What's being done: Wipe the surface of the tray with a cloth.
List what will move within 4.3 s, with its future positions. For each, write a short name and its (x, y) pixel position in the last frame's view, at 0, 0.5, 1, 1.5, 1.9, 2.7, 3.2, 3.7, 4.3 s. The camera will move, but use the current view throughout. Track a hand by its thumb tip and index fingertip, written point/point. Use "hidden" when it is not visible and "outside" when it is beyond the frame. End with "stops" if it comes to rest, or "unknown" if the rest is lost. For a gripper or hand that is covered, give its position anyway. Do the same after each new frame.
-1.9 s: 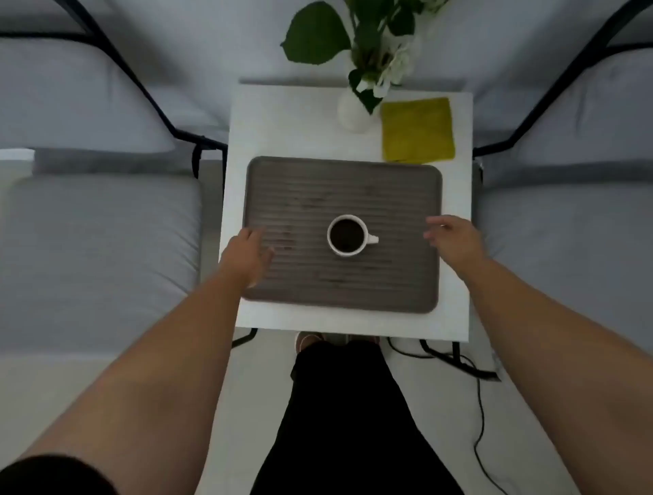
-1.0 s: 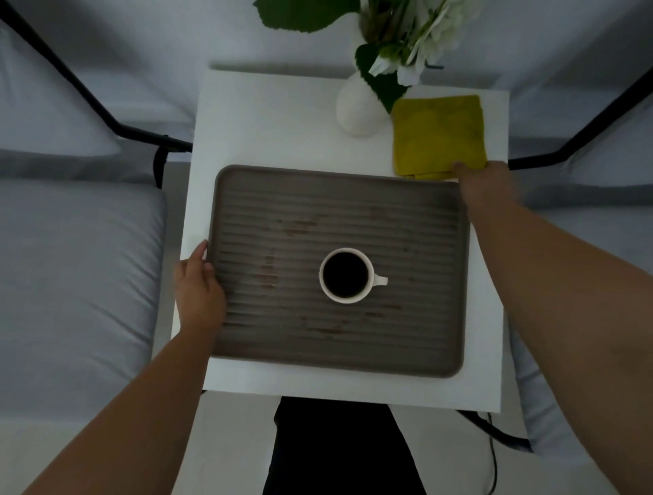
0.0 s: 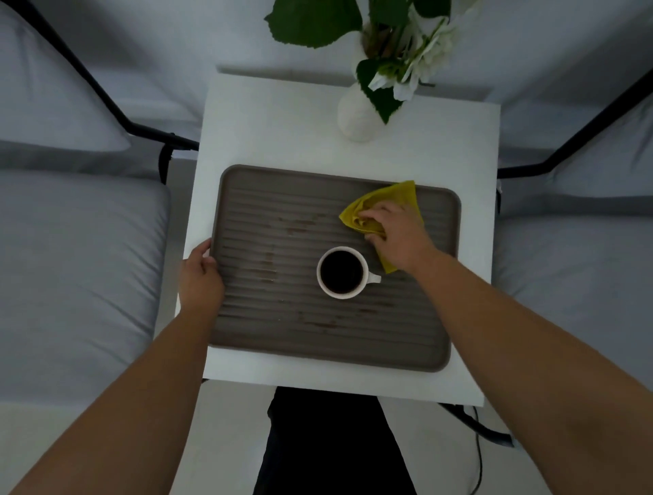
yellow cloth: (389, 212) (426, 220) (423, 228) (399, 242) (391, 234) (414, 290) (414, 291) (416, 286) (425, 283)
right hand: (369, 236)/(361, 217) (413, 223)/(403, 216) (410, 227)/(402, 216) (385, 244)/(373, 234) (374, 239)/(350, 232) (392, 289)/(381, 275) (397, 288)/(388, 273) (420, 270)/(413, 254) (440, 268)/(438, 256)

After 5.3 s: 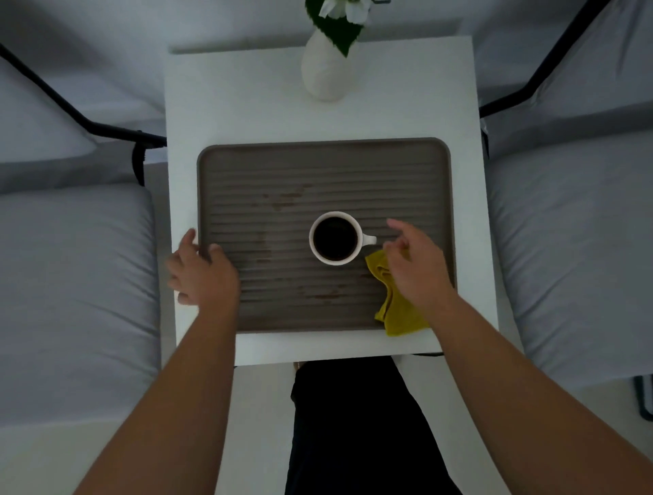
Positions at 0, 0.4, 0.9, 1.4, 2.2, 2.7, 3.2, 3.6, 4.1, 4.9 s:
yellow cloth: (399, 292) (399, 292) (399, 292) (399, 292) (403, 276) (286, 284) (396, 287) (274, 292) (374, 301) (380, 293)
white and blue cup of coffee: (336, 238) (336, 237) (364, 201) (386, 178) stops
left hand: (212, 250)/(193, 231) (308, 237)/(311, 227) (340, 194)/(345, 197) (364, 171)/(365, 177) (210, 296)/(193, 265) (196, 300)/(196, 265) (197, 297)/(197, 279) (198, 298)/(201, 286) stops
right hand: (389, 243)/(385, 223) (372, 232)/(362, 234) (399, 197)/(390, 201) (421, 176)/(413, 174) (377, 277)/(383, 256) (269, 309)/(254, 286) (387, 305)/(373, 285) (273, 317)/(255, 299) (365, 317)/(353, 309) (368, 303)/(362, 295)

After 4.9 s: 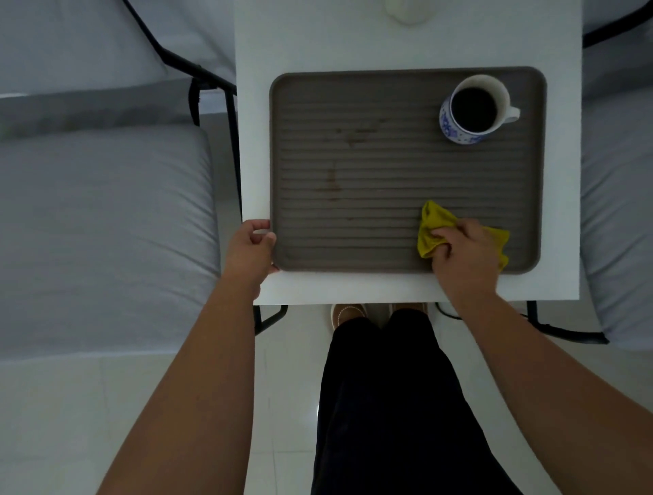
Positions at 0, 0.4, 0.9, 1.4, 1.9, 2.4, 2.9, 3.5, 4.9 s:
yellow cloth: (458, 236) (318, 229) (405, 218) (360, 219) (336, 199) (401, 196) (324, 199) (333, 203) (313, 183)
right hand: (447, 245)/(436, 239) (300, 239)/(293, 223) (399, 241)/(387, 228) (366, 241)/(345, 221) (319, 203)/(324, 179) (400, 206)/(388, 188) (318, 210)/(297, 184) (331, 220)/(306, 207) (308, 182)/(292, 164)

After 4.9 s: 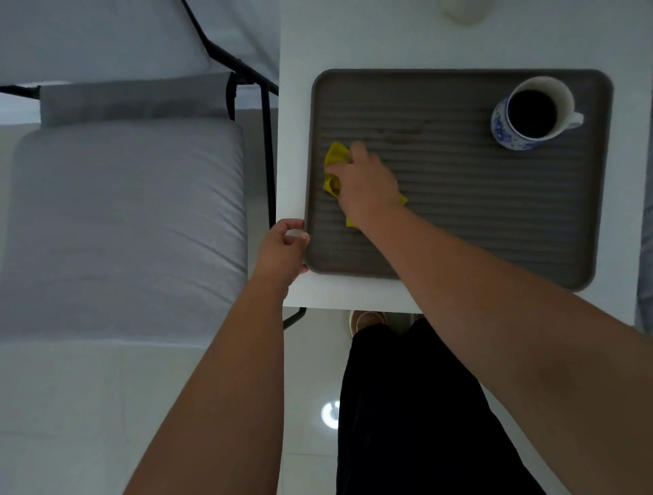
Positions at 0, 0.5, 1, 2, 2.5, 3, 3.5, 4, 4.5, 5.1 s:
yellow cloth: (354, 184) (438, 184) (428, 178) (391, 142) (404, 135) (435, 142) (385, 150) (360, 160) (456, 178) (392, 175)
left hand: (303, 235)/(306, 224) (304, 234)/(307, 215) (302, 235)/(303, 198) stops
right hand: (347, 182)/(331, 163) (433, 187)/(421, 171) (424, 177)/(412, 152) (383, 142)/(377, 125) (396, 137)/(390, 115) (432, 155)/(421, 129) (388, 160)/(365, 133) (345, 174)/(330, 141) (454, 211)/(442, 169) (392, 199)/(373, 160)

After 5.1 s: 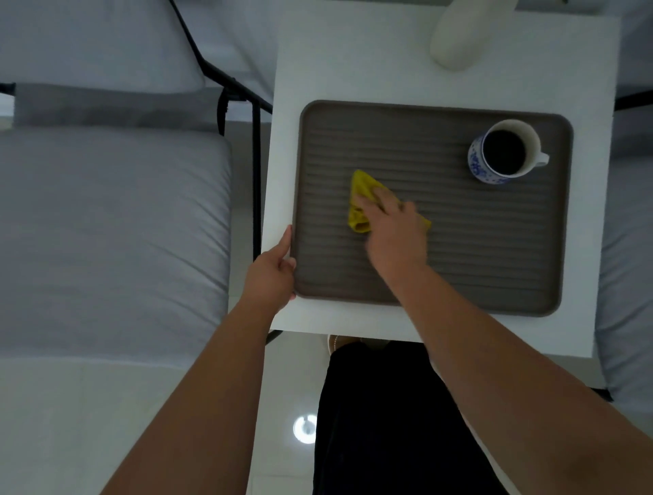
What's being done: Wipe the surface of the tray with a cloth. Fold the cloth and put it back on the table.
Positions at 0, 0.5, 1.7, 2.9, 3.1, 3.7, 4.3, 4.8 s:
yellow cloth: (379, 206) (341, 196) (325, 260) (374, 274) (473, 286) (511, 287) (571, 284) outside
left hand: (289, 258)/(290, 224) (289, 258)/(291, 225) (292, 259)/(303, 228) (290, 259)/(290, 226) (288, 261)/(291, 226) (404, 267)/(389, 238) (521, 272)/(512, 257) outside
right hand: (378, 229)/(361, 191) (330, 211)/(322, 169) (313, 283)/(298, 245) (373, 305)/(345, 289) (479, 308)/(441, 294) (561, 290)/(562, 274) (614, 280)/(628, 279) outside

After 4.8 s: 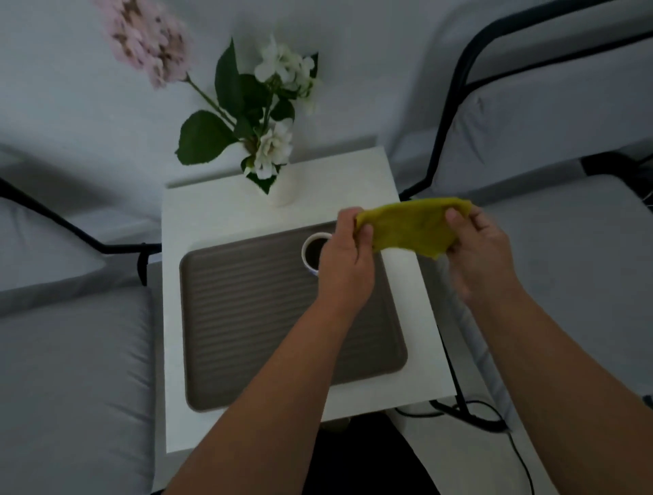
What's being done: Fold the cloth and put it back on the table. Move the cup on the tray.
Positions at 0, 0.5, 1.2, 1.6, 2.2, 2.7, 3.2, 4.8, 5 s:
yellow cloth: (413, 225) (366, 195) (341, 182) stops
white and blue cup of coffee: (316, 253) (316, 253) (316, 253) (316, 253) (321, 254) (316, 262) (309, 262) (209, 332) (207, 332)
left hand: (364, 222)/(366, 217) (332, 167)/(330, 164) (320, 204)/(324, 190) (265, 243)/(271, 230) (190, 357)/(184, 343) (181, 358)/(181, 339) (182, 356)/(181, 337) (188, 361)/(187, 349) (189, 375)/(187, 360)
right hand: (450, 209)/(443, 204) (400, 155)/(397, 155) (363, 192)/(360, 175) (383, 233)/(384, 222) (350, 251)/(344, 253) (342, 259)/(337, 265) (336, 269)/(328, 279) (236, 323)/(233, 336) (235, 324)/(235, 333)

